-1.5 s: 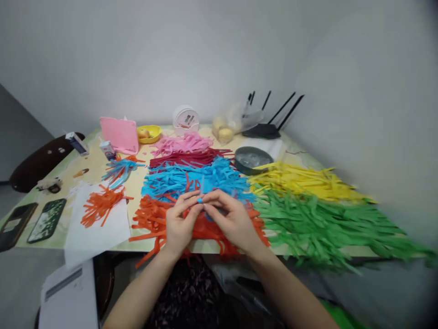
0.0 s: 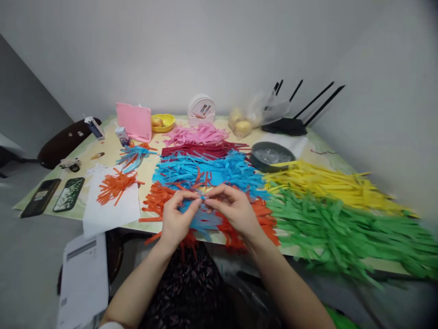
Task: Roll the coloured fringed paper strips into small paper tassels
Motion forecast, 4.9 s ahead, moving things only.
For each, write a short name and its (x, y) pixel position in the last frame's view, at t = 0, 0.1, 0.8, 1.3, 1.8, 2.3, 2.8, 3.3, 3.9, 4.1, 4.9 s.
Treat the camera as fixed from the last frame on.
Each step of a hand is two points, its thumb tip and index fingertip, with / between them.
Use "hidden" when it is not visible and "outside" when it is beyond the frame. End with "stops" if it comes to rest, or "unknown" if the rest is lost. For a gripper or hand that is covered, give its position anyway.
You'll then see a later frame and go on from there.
blue fringed paper tassel: (204, 215) (199, 217) (193, 219) (195, 253) (184, 233) (100, 202) (110, 197) stops
dark red fringed paper: (202, 149) (202, 149) (202, 149) (202, 149) (202, 149) (202, 149) (202, 149) (202, 149) (208, 150) (208, 150) (179, 128)
left hand: (200, 199)/(199, 200) (197, 202)/(197, 203) (197, 211)/(193, 214) (199, 230)/(199, 223) (180, 214)/(185, 212) (125, 187)/(130, 186) (190, 154)/(195, 154) (201, 165)/(203, 169) (203, 154)/(203, 152) (202, 153)/(202, 151) (154, 111)/(156, 111)
right hand: (204, 202)/(207, 200) (200, 204)/(204, 202) (197, 214)/(199, 211) (199, 227)/(202, 227) (192, 207)/(192, 209) (210, 193)/(208, 189) (214, 147)/(210, 148) (215, 154)/(214, 156) (212, 152)/(213, 153) (212, 150)/(212, 152) (199, 151)/(200, 146)

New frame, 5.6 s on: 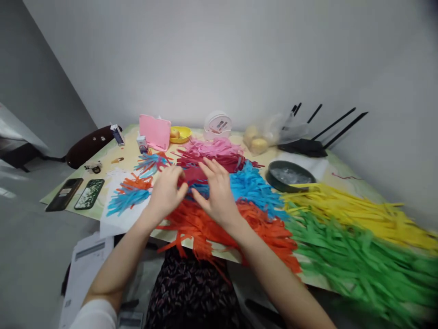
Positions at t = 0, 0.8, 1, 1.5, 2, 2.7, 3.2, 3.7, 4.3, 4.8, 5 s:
dark red fringed paper: (192, 173) (219, 202) (215, 202) (228, 209) (218, 209) (223, 205) stops
left hand: (182, 183)/(184, 183) (192, 200)/(202, 193) (188, 204)/(200, 193) (210, 210)/(199, 211) (214, 219)/(212, 215) (201, 204)/(207, 205) (206, 205)/(206, 213) (206, 206)/(209, 198) (202, 201)/(209, 204) (205, 204)/(208, 202) (207, 205)/(207, 204)
right hand: (199, 188)/(198, 167) (243, 201)/(228, 196) (258, 206)/(235, 208) (250, 225)/(226, 199) (229, 214)/(227, 219) (243, 212)/(237, 213) (241, 206)/(244, 214) (237, 207)/(238, 208) (240, 208)/(235, 209) (232, 207)/(230, 205) (233, 205)/(231, 204)

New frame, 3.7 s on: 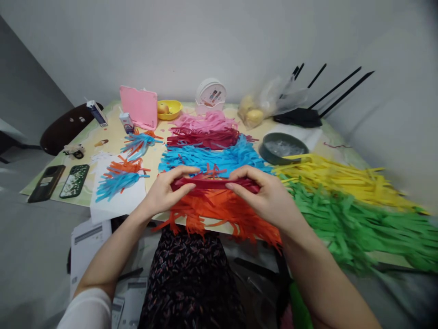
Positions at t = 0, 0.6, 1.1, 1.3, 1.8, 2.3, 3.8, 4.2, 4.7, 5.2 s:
dark red fringed paper: (211, 185) (212, 181) (208, 182) (210, 183) (210, 187) (211, 188) (191, 179) (194, 181) (198, 193) (197, 201)
left hand: (195, 185)/(197, 177) (191, 181)/(198, 183) (194, 184)/(197, 181) (195, 184)/(195, 184) (190, 189)/(197, 195) (198, 189)/(202, 192) (190, 150)/(190, 159) (199, 155)/(197, 157) (195, 172)/(197, 173) (192, 183)/(193, 185)
right hand: (227, 184)/(228, 185) (230, 184)/(225, 186) (222, 184)/(220, 182) (223, 183)/(221, 181) (229, 186)/(222, 189) (220, 197)/(208, 188) (271, 130)/(273, 130) (273, 133)/(275, 134) (205, 174)/(203, 172) (198, 179)/(195, 182)

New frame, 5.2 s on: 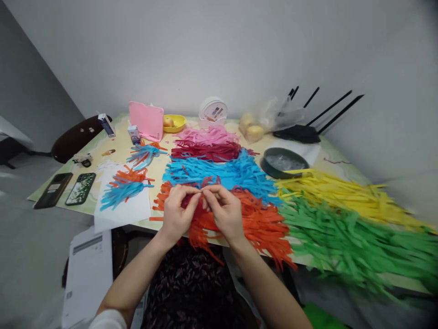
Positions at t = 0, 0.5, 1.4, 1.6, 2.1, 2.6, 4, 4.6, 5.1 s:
dark red fringed paper: (201, 212) (202, 213) (151, 194) (102, 166) (141, 159) stops
dark red fringed paper: (208, 152) (208, 152) (208, 152) (208, 152) (208, 152) (213, 151) (197, 133) (156, 102) (194, 125)
left hand: (198, 194)/(199, 196) (201, 197)/(199, 193) (138, 170)/(141, 170) (124, 144)/(129, 147) (173, 149)/(174, 150) (211, 158)/(209, 161) (178, 118)/(180, 117) (132, 97)/(133, 94) (164, 126)/(164, 122)
right hand: (204, 191)/(201, 193) (204, 192)/(201, 193) (209, 191)/(205, 191) (221, 182)/(217, 183) (225, 152)/(222, 153) (225, 157)/(223, 158) (214, 146)/(216, 144) (237, 144)/(236, 142) (221, 131)/(224, 95)

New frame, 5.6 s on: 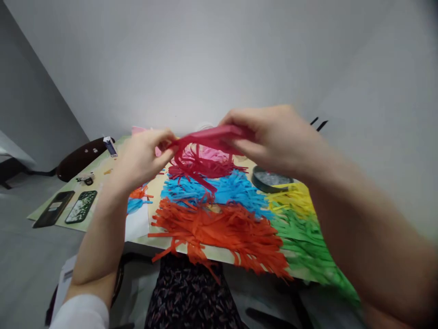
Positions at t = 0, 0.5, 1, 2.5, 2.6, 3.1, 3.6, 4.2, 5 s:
dark red fringed paper: (205, 139) (219, 184) (211, 196) (205, 226) (202, 227) (193, 205) (208, 211) (211, 208) (211, 207)
left hand: (177, 149)/(179, 145) (210, 185)/(207, 187) (190, 193)/(199, 186) (181, 222)/(180, 225) (179, 224)/(177, 228) (186, 209)/(185, 213) (199, 209)/(193, 216) (192, 208)/(201, 208) (198, 207)/(198, 207)
right hand: (223, 142)/(215, 144) (234, 180)/(234, 182) (235, 193)/(224, 191) (195, 184)/(191, 183) (193, 180)/(190, 181) (199, 209)/(200, 210) (218, 214)/(230, 219) (228, 209)/(225, 211) (225, 211)/(224, 209)

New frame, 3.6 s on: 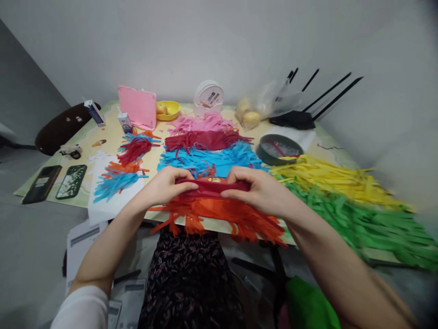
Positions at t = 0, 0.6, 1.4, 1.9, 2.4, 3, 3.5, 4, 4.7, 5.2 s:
dark red fringed paper: (209, 188) (214, 185) (212, 184) (215, 183) (213, 185) (217, 189) (213, 190) (200, 192) (190, 178) (193, 174)
left hand: (198, 185)/(191, 193) (189, 185)/(200, 184) (197, 183)/(197, 183) (196, 185)/(203, 185) (199, 186)/(198, 186) (197, 193)/(208, 196) (201, 191)/(205, 194) (197, 186)/(202, 187) (179, 156)/(178, 159) (191, 150)/(190, 154)
right hand: (220, 191)/(233, 195) (233, 185)/(229, 187) (228, 186)/(226, 184) (231, 185)/(228, 187) (226, 186)/(226, 186) (232, 187)/(229, 191) (226, 193)/(214, 182) (204, 193)/(199, 191) (273, 134)/(272, 138) unknown

